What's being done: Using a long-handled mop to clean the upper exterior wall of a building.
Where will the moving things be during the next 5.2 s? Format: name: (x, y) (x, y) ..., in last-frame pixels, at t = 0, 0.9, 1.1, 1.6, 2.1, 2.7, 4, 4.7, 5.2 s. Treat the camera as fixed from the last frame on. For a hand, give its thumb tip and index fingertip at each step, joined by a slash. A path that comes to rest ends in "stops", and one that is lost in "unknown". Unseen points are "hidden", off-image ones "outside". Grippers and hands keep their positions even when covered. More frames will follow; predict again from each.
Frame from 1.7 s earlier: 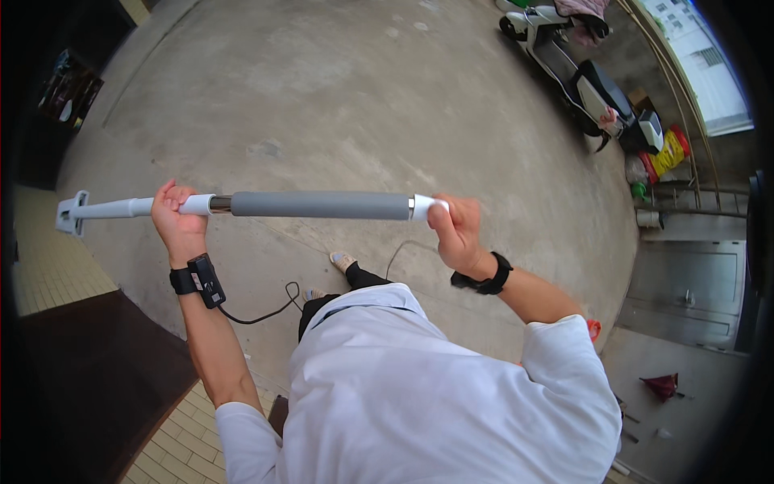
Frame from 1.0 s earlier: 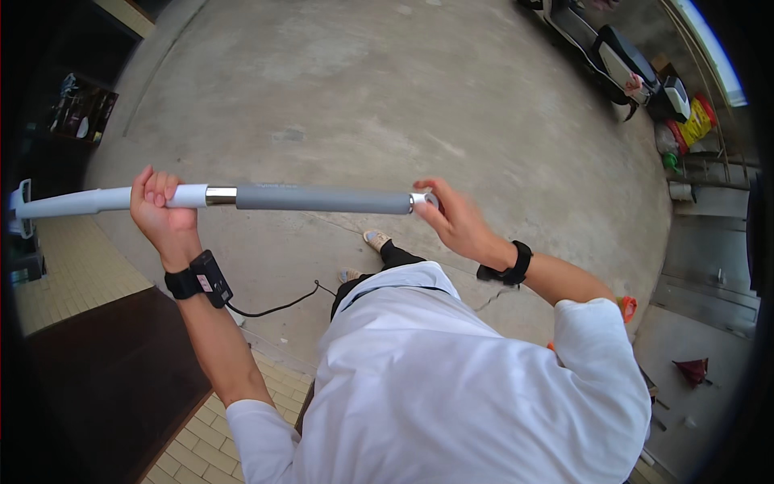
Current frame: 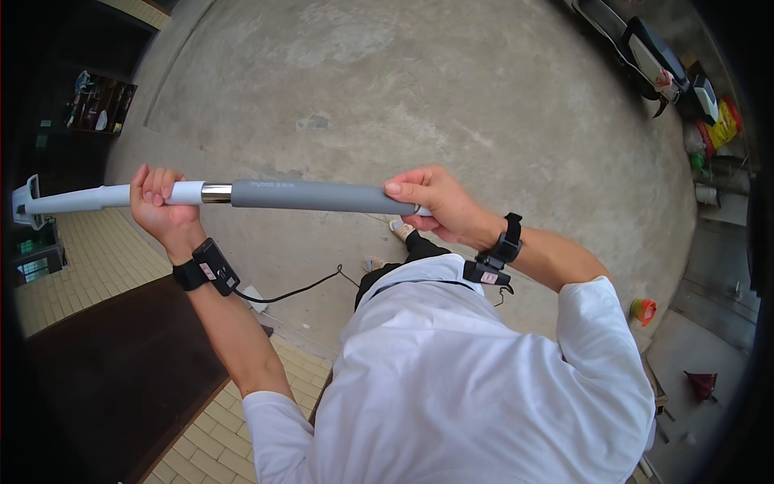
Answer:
white long-handled flat mop: (179, 192) (182, 187) (180, 202) (180, 233) (175, 266) (184, 332) (102, 453) (108, 420) hidden
left hand: (141, 169)/(142, 198) (188, 173)/(195, 183) (174, 189)/(185, 195) (140, 241)/(151, 234) (144, 256)/(153, 270) (169, 309)/(176, 315) unknown
right hand: (387, 194)/(381, 200) (420, 207)/(418, 200) (449, 220)/(437, 215) (425, 223)/(424, 212) (442, 220)/(437, 210) (397, 128)/(385, 120) (199, 313)/(198, 308) (192, 261)/(192, 269) (132, 323)/(116, 320)

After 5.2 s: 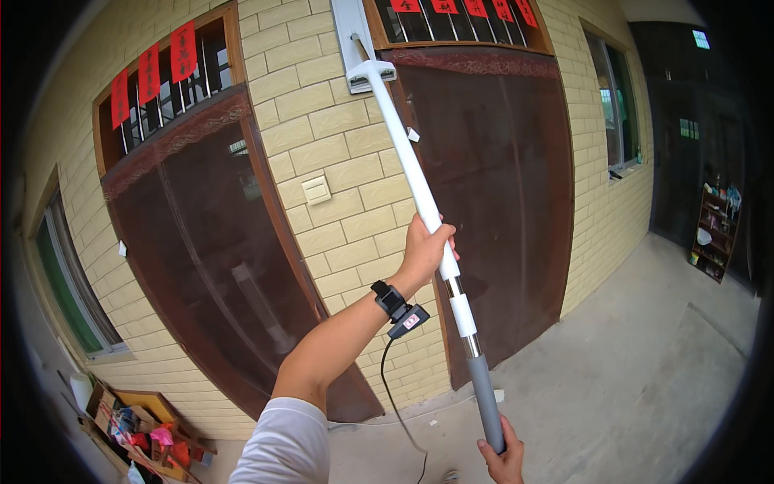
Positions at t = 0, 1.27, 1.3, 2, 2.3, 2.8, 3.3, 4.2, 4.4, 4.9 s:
white long-handled flat mop: (431, 218) (456, 143) (456, 153) (450, 196) (428, 229) (413, 181) (413, 80) (418, 51) (390, 19) (429, 80)
left hand: (451, 223)/(440, 215) (469, 148)/(458, 146) (472, 162)/(461, 158) (470, 209)/(459, 200) (457, 243)/(444, 233) (425, 188)/(414, 183) (412, 89)/(403, 97) (414, 57)/(388, 59) (402, 50)/(374, 27) (459, 133)/(444, 114)
right hand: (482, 440)/(502, 412) (525, 338)/(527, 314) (525, 349)/(527, 325) (526, 383)/(522, 366) (528, 396)/(519, 401) (498, 383)/(485, 377) (500, 284)/(474, 285) (515, 233)/(490, 212) (474, 157)/(452, 142) (521, 260)/(501, 235)

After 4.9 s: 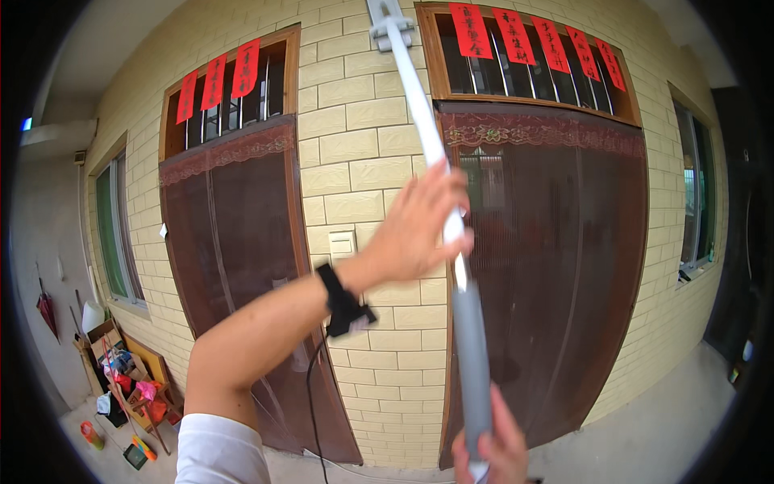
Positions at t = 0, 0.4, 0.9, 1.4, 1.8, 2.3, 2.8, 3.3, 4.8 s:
white long-handled flat mop: (435, 155) (441, 127) (483, 117) (516, 45) (493, 61) (442, 208) (442, 413) (407, 431) (417, 480)
left hand: (467, 237)/(458, 204) (466, 200)/(457, 181) (516, 195)/(502, 169) (541, 77)/(539, 56) (523, 110)/(528, 89) (467, 273)/(470, 261) outside (382, 468)/(378, 465) outside
right hand: (483, 429)/(485, 380) (478, 386)/(472, 350) (524, 421)/(542, 364) (631, 256)/(631, 186) (608, 291)/(610, 213) (499, 427)/(517, 384) outside outside unknown

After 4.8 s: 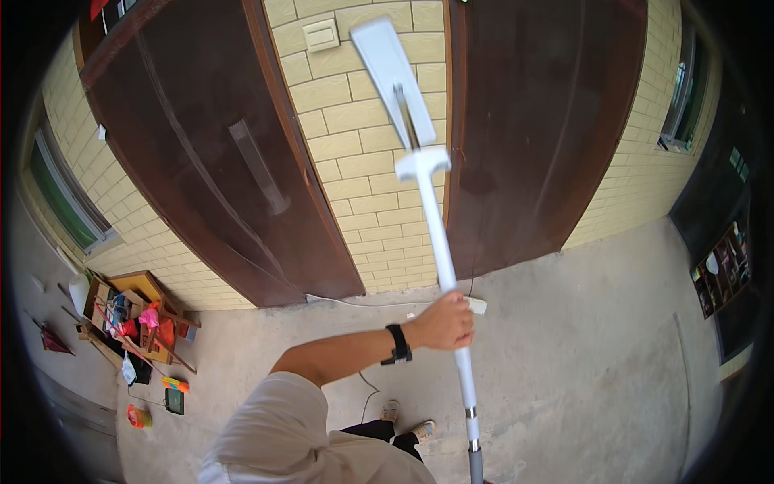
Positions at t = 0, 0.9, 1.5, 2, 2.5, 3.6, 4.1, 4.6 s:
white long-handled flat mop: (451, 296) (445, 358) (435, 332) (447, 329) (465, 325) (425, 335) (398, 298) (368, 229)
left hand: (474, 333)/(463, 331) (460, 327)/(457, 326) outside (288, 389)/(494, 389) (397, 286)/(412, 290) (422, 299)/(414, 302) (391, 249)/(377, 248) (358, 168)/(349, 157)
right hand: outside outside outside outside outside outside (461, 473)/(469, 476) (436, 445)/(447, 448)

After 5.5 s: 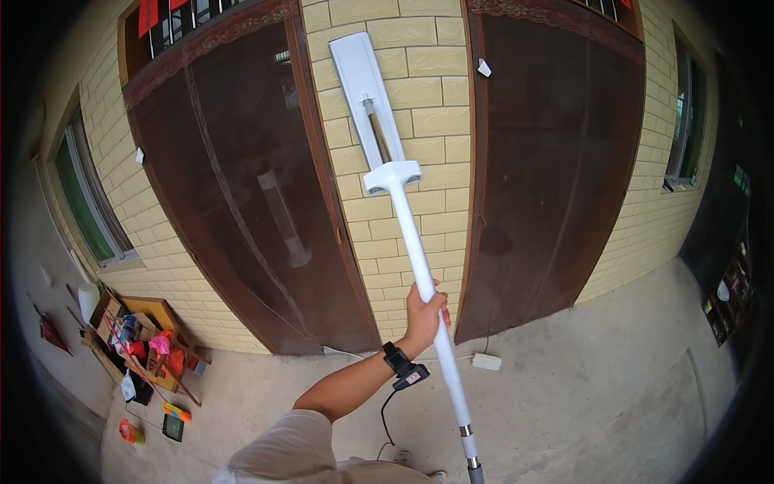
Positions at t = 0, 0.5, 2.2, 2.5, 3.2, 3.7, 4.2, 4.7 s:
white long-handled flat mop: (438, 329) (456, 321) (457, 352) (455, 348) (452, 369) (456, 380) (450, 369) (446, 379)
left hand: (445, 295)/(436, 283) (463, 292)/(457, 280) (471, 362)/(461, 356) (472, 361)/(463, 355) (469, 380)/(462, 372) (477, 397)/(470, 389) (473, 387)/(465, 379) (467, 395)/(460, 387)

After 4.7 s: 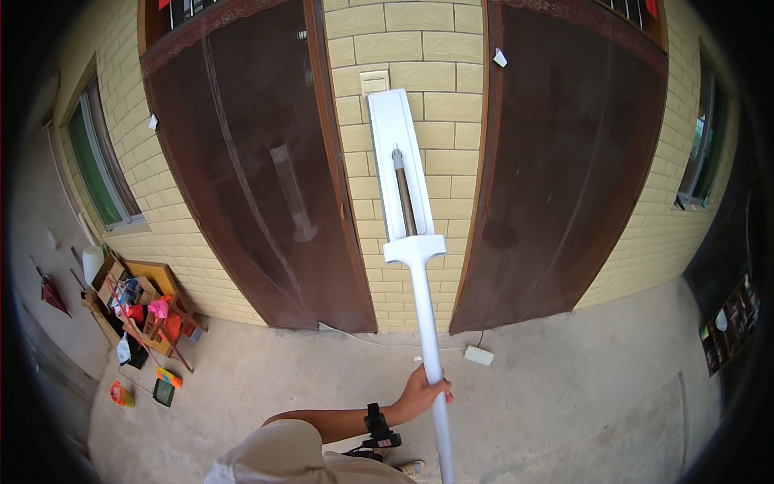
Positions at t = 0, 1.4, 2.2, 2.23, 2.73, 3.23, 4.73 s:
white long-handled flat mop: (433, 365) (383, 358) (371, 248) (372, 235) (338, 78) (449, 245) (462, 390)
left hand: (449, 383)/(444, 374) (384, 351)/(381, 350) (362, 232)/(356, 223) (365, 221)/(359, 211) (367, 78)/(364, 87) (450, 294)/(446, 278) (446, 341)/(469, 327)
right hand: outside outside (364, 456)/(372, 459) (364, 442)/(373, 445) (366, 355)/(361, 345) (403, 448)/(399, 440) outside

